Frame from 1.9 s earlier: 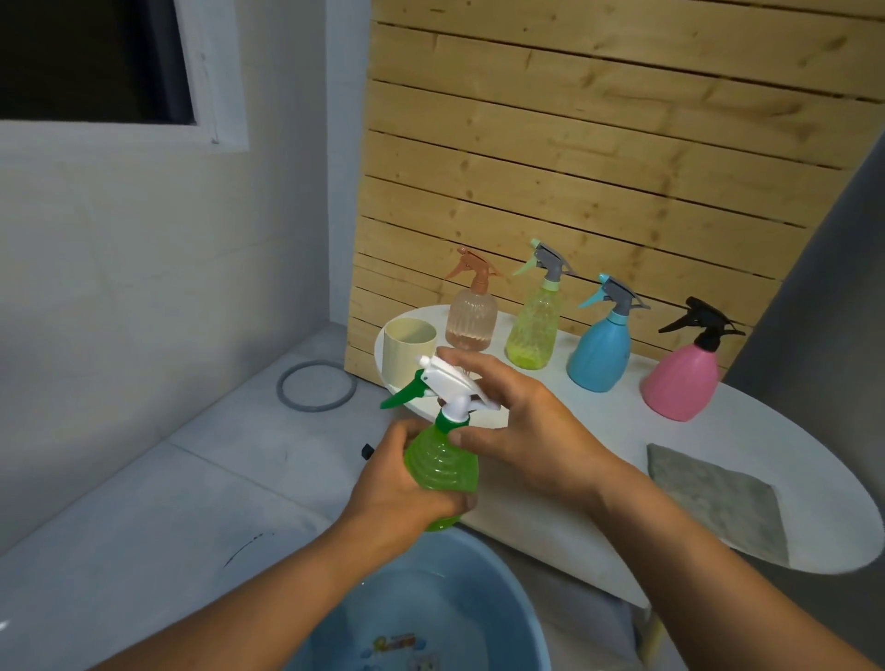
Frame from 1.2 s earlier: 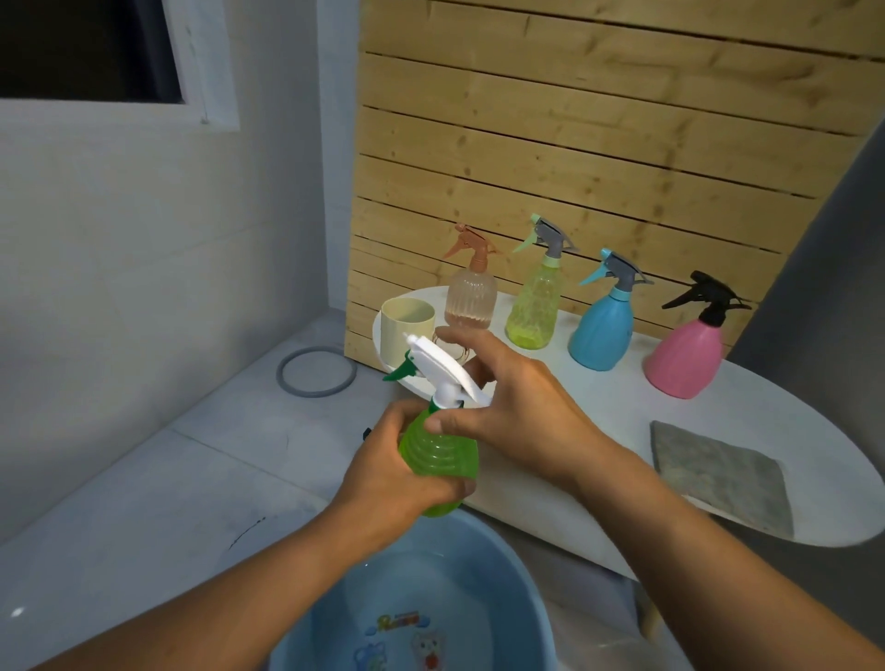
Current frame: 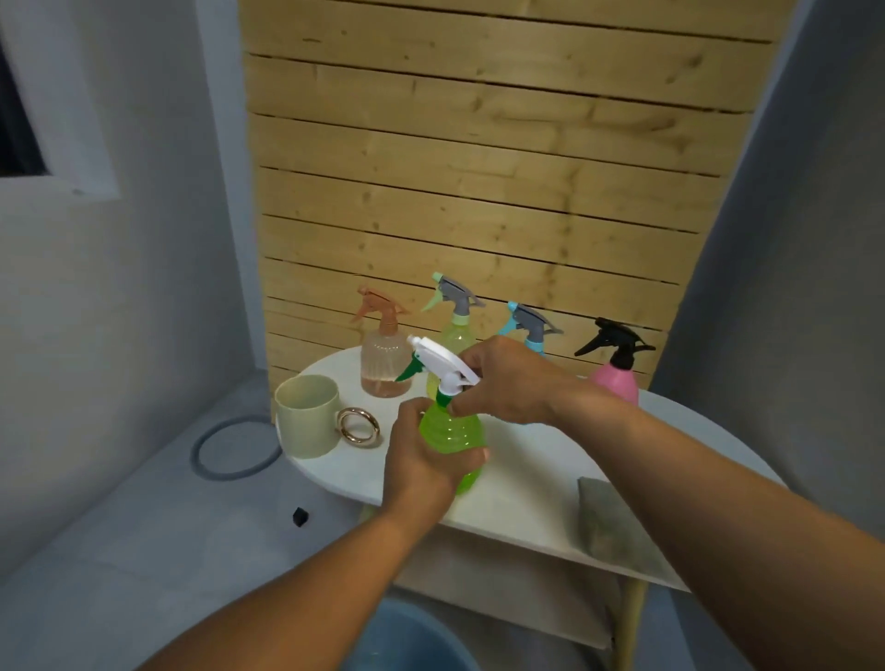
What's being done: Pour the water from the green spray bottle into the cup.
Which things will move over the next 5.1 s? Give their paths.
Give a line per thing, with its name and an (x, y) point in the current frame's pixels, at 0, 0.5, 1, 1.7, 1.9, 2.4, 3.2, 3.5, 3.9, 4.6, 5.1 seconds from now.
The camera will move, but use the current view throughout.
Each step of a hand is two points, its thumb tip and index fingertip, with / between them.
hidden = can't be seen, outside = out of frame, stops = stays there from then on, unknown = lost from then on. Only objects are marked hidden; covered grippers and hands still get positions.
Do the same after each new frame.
green spray bottle with white head: (451, 429) (455, 439) (463, 445) (464, 447) (470, 446) (472, 448) (474, 448) (475, 448) (476, 448) (475, 448) (565, 416)
left hand: (487, 460)/(444, 415) (489, 469)/(453, 412) (489, 478)/(463, 423) (480, 484)/(464, 418) (514, 475)/(458, 414) (494, 486)/(477, 419) (497, 476)/(486, 418) (497, 475)/(485, 418) (496, 473)/(486, 418) (503, 479)/(489, 426) (591, 459)/(589, 405)
right hand: (450, 406)/(453, 390) (456, 417)/(460, 407) (465, 420)/(466, 408) (467, 417)/(467, 402) (473, 417)/(473, 401) (464, 415)/(483, 403) (469, 413)/(496, 406) (469, 413)/(492, 409) (466, 407)/(484, 403) (479, 417)/(512, 391) (557, 394)/(563, 375)

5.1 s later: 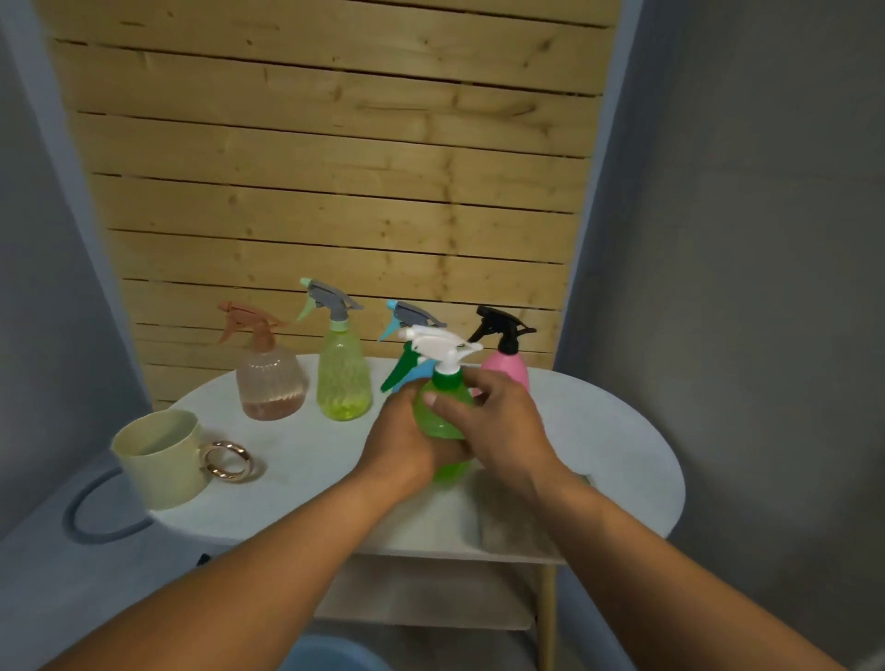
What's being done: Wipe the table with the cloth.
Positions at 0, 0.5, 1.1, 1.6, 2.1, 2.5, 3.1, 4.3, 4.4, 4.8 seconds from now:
green spray bottle with white head: (442, 414) (561, 377) (570, 396) (572, 396) (574, 403) stops
gray cloth: (514, 523) (514, 523) (514, 523) (514, 523) (514, 523) (530, 503) (406, 500) (163, 466) (166, 477) (238, 493)
cream mug with gold ring handle: (163, 458) (163, 458) (163, 458) (163, 458) (163, 458) (163, 458) (179, 451) (205, 359) (200, 370) (183, 449)
left hand: (473, 453)/(464, 398) (568, 426)/(554, 382) (550, 446)/(565, 399) (552, 445)/(559, 395) (536, 516)/(536, 469) (428, 481)/(440, 413) (192, 485)/(135, 377) (212, 370)/(139, 269) (208, 382)/(141, 281) (196, 461)/(139, 365)
right hand: (425, 394)/(436, 371) (562, 339)/(567, 343) (569, 358)/(572, 355) (575, 358)/(577, 361) (532, 477)/(513, 477) (498, 522)/(492, 471) (390, 520)/(396, 467) (143, 477)/(142, 452) (164, 501)/(153, 475) (259, 522)/(241, 493)

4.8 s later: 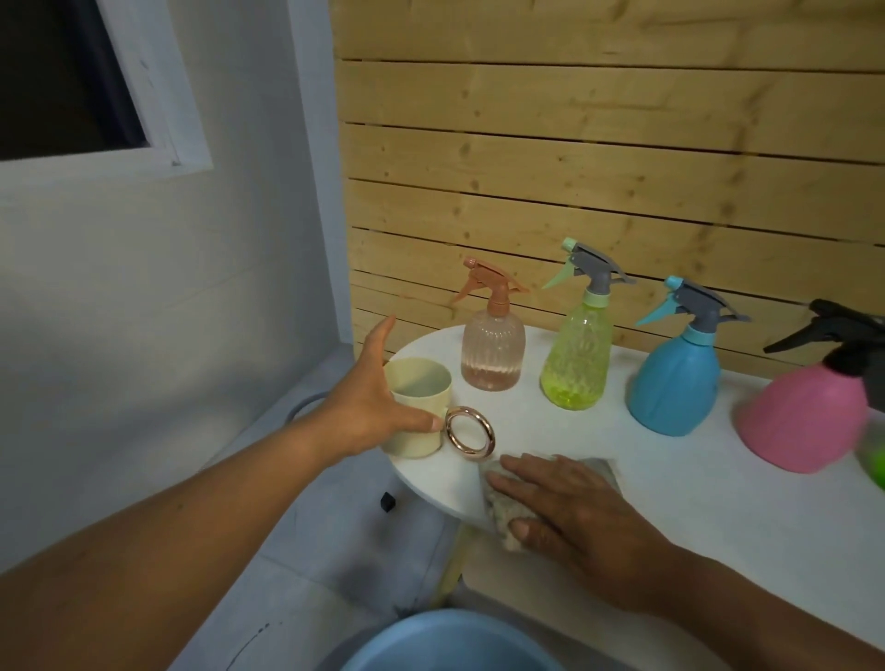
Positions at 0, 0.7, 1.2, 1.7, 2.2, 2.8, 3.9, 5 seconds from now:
gray cloth: (539, 498) (558, 451) (506, 434) (488, 432) (463, 409) (509, 377) (516, 451) (529, 457)
clear peach spray bottle: (492, 340) (492, 340) (492, 340) (492, 340) (492, 328) (484, 289) (494, 343) (499, 342)
left hand: (443, 427)/(393, 315) (435, 438)/(390, 330) (463, 364)/(408, 267) (510, 305)/(523, 256) (489, 276)/(495, 274) (486, 231)/(493, 225) (498, 290)/(511, 287) (639, 270)/(624, 244)
right hand: (523, 522)/(487, 476) (529, 453)/(532, 432) (515, 443)/(505, 404) (500, 430)/(491, 402) (478, 409)/(469, 390) (471, 374)/(462, 354) (540, 460)/(523, 444) (556, 440)/(535, 437)

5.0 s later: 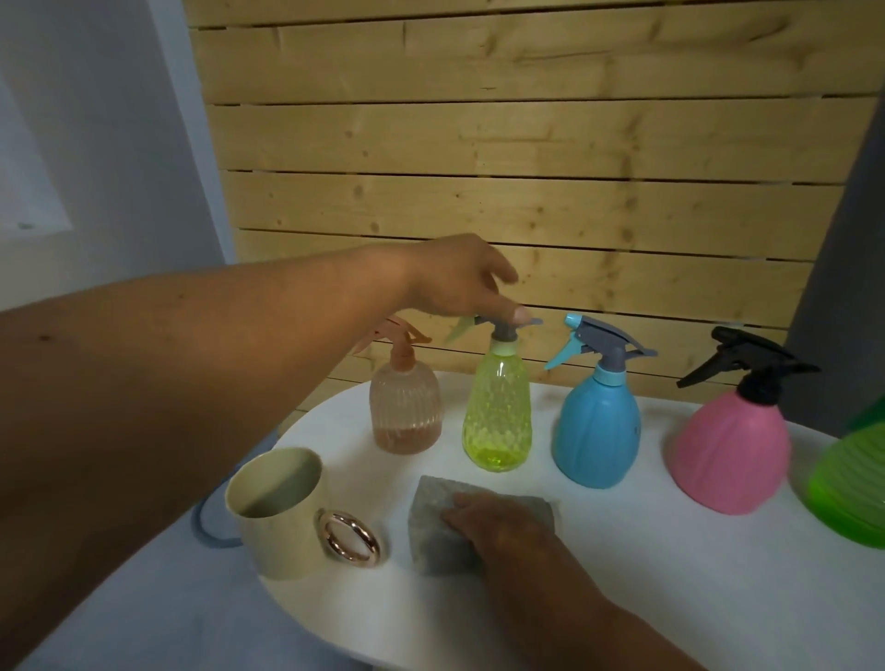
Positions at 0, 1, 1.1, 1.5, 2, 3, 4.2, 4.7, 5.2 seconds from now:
gray cloth: (463, 523) (473, 442) (474, 436) (475, 533) (475, 534) outside (579, 453) (599, 585) (597, 581)
yellow-green spray bottle with gray head: (498, 397) (492, 320) (491, 338) (484, 391) (494, 395) (497, 406) stops
blue spray bottle: (597, 419) (597, 419) (597, 419) (597, 419) (597, 419) (597, 419) (611, 358) (604, 431) (609, 443)
left hand: (530, 312)/(517, 282) (493, 232)/(499, 224) (491, 255)/(497, 246) (486, 317)/(492, 308) (495, 319)/(500, 312) (646, 353)/(635, 284) (619, 273)/(626, 264) (610, 351)/(619, 345) (607, 359)/(620, 353)

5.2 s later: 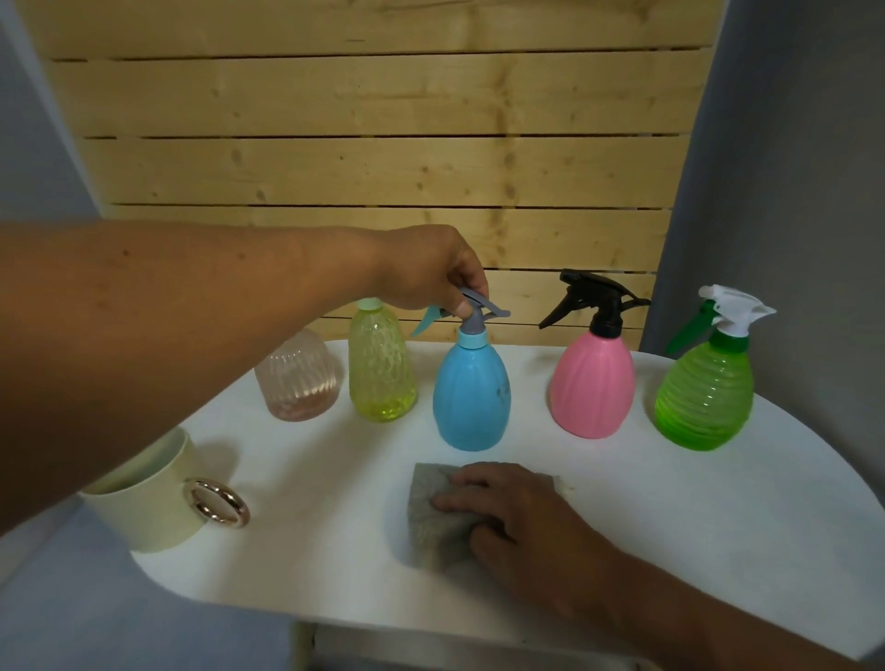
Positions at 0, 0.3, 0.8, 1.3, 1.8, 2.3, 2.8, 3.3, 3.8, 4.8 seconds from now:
gray cloth: (456, 509) (456, 513) (457, 513) (457, 529) (531, 625) (533, 564) (573, 426) (556, 426) (570, 496) (579, 499)
pink spray bottle with black head: (592, 374) (592, 374) (592, 374) (592, 374) (592, 374) (588, 378) (626, 303) (605, 322) (579, 369) (585, 375)
left hand: (467, 308)/(481, 302) (464, 309)/(478, 301) (460, 296)/(471, 286) (454, 303)/(477, 260) (614, 279)/(601, 212) (603, 306)/(592, 288) (640, 206)/(644, 200) (613, 232)/(617, 227) (586, 292)/(594, 288) (755, 320)/(715, 292)
right hand: (476, 526)/(431, 500) (475, 529)/(431, 500) (473, 525)/(429, 495) (472, 537)/(428, 517) (580, 591)/(524, 605) (581, 546)/(520, 526) (602, 425)/(565, 412) (566, 436)/(534, 409) (598, 512)/(536, 484) (602, 496)/(547, 478)

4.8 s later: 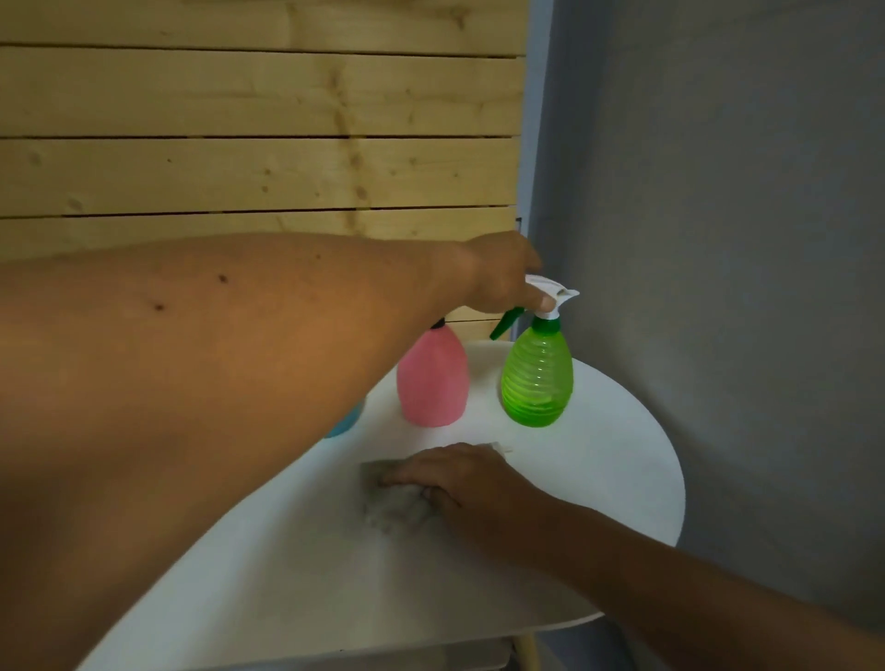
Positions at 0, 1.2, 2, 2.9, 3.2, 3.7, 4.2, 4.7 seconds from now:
green spray bottle with white head: (536, 367) (554, 330) (544, 362) stops
gray cloth: (412, 491) (514, 449) (503, 489) (498, 481) (483, 483) (245, 552) (104, 596) (259, 587)
left hand: (555, 303)/(533, 280) (552, 259)/(548, 256) (544, 293)/(540, 290) (501, 288)/(495, 226) (379, 349)/(386, 276) (186, 376)/(220, 301) (142, 423)/(182, 345) (219, 489)/(255, 414)
right hand: (427, 485)/(387, 476) (538, 458)/(487, 437) (523, 498)/(471, 482) (505, 483)/(467, 451) (485, 485)/(466, 445) (230, 569)/(236, 506) (116, 616)/(98, 555) (261, 608)/(232, 554)

